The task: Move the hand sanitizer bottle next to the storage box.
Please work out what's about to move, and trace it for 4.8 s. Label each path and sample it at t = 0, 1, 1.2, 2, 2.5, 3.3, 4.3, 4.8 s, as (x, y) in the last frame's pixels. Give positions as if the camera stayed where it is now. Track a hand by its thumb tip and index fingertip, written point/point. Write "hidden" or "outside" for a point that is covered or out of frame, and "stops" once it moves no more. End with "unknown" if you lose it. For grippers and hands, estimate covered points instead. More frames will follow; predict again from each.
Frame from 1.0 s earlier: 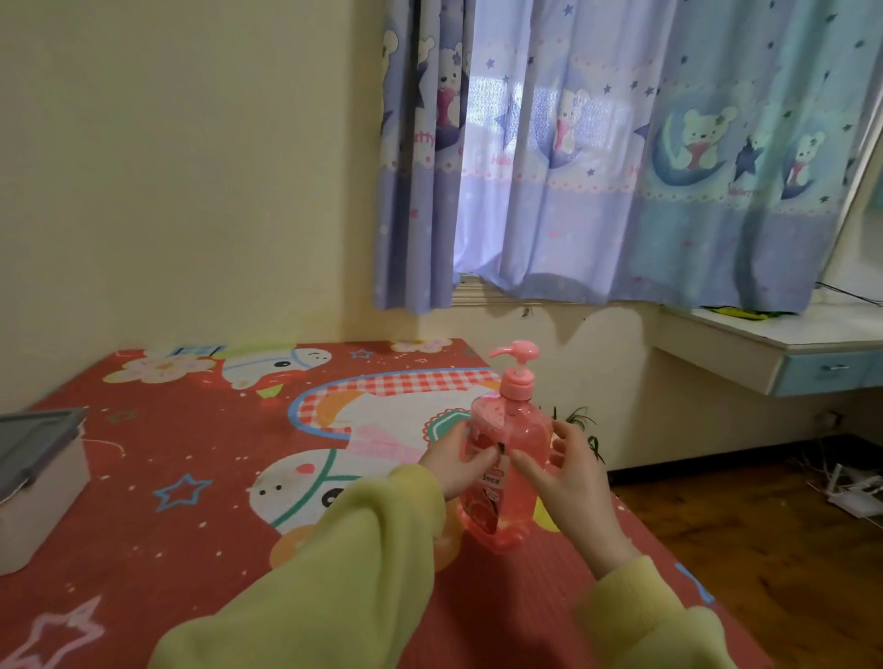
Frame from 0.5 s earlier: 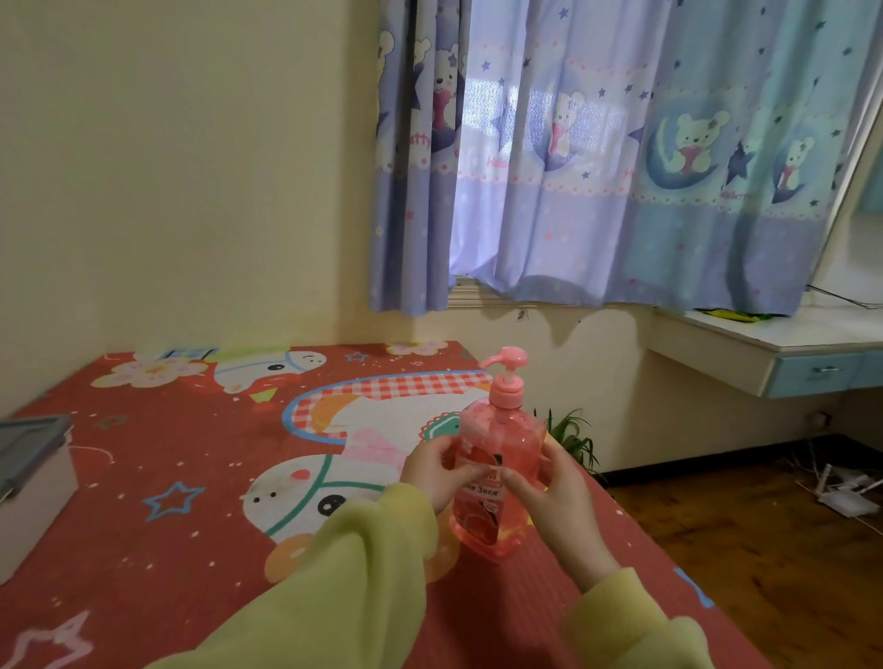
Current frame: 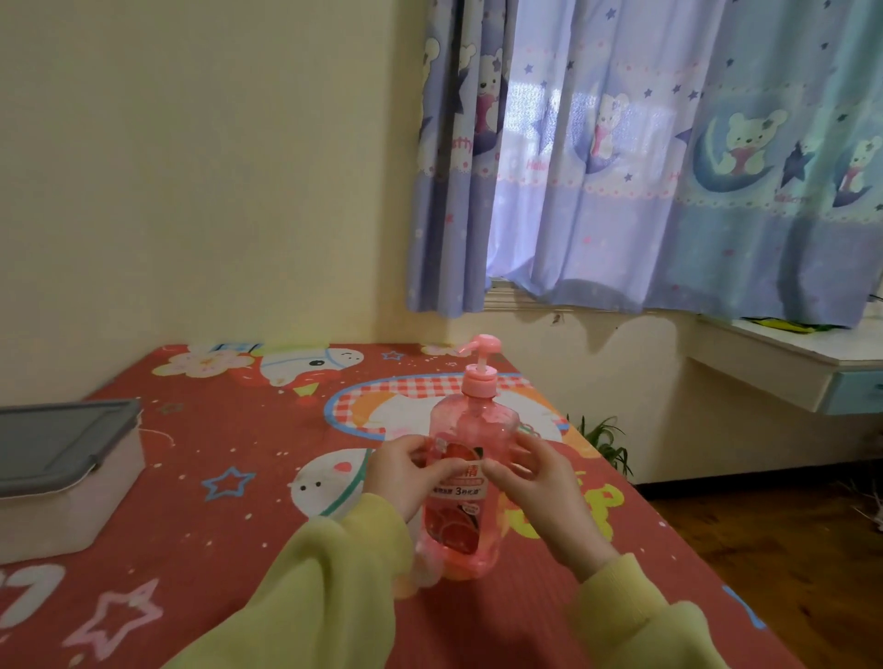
pink pump bottle: (468, 469) (76, 471) outside outside outside outside outside outside
left hand: (465, 457)/(450, 446) (71, 466)/(49, 455) outside outside outside outside outside unknown
right hand: (477, 460)/(497, 426) (87, 462)/(140, 413) outside/(55, 427) outside outside outside outside outside

